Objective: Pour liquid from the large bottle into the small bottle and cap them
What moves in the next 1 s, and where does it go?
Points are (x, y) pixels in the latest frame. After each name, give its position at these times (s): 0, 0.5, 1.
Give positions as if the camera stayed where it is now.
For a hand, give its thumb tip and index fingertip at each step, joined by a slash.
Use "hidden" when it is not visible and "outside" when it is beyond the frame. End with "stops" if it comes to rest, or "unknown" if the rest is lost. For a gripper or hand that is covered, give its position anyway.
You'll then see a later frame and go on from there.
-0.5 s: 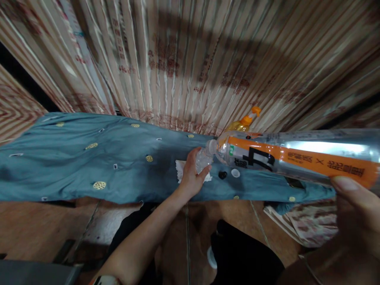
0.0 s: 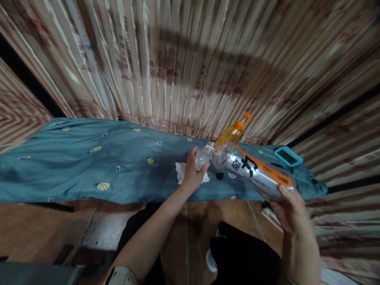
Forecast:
large clear bottle with orange and silver label: (254, 170) (243, 169) (232, 167)
left hand: (209, 164)/(199, 148) (207, 164)/(196, 147) (201, 172)/(185, 154)
right hand: (277, 181)/(273, 173) (250, 183)/(236, 183) (228, 180)/(217, 182)

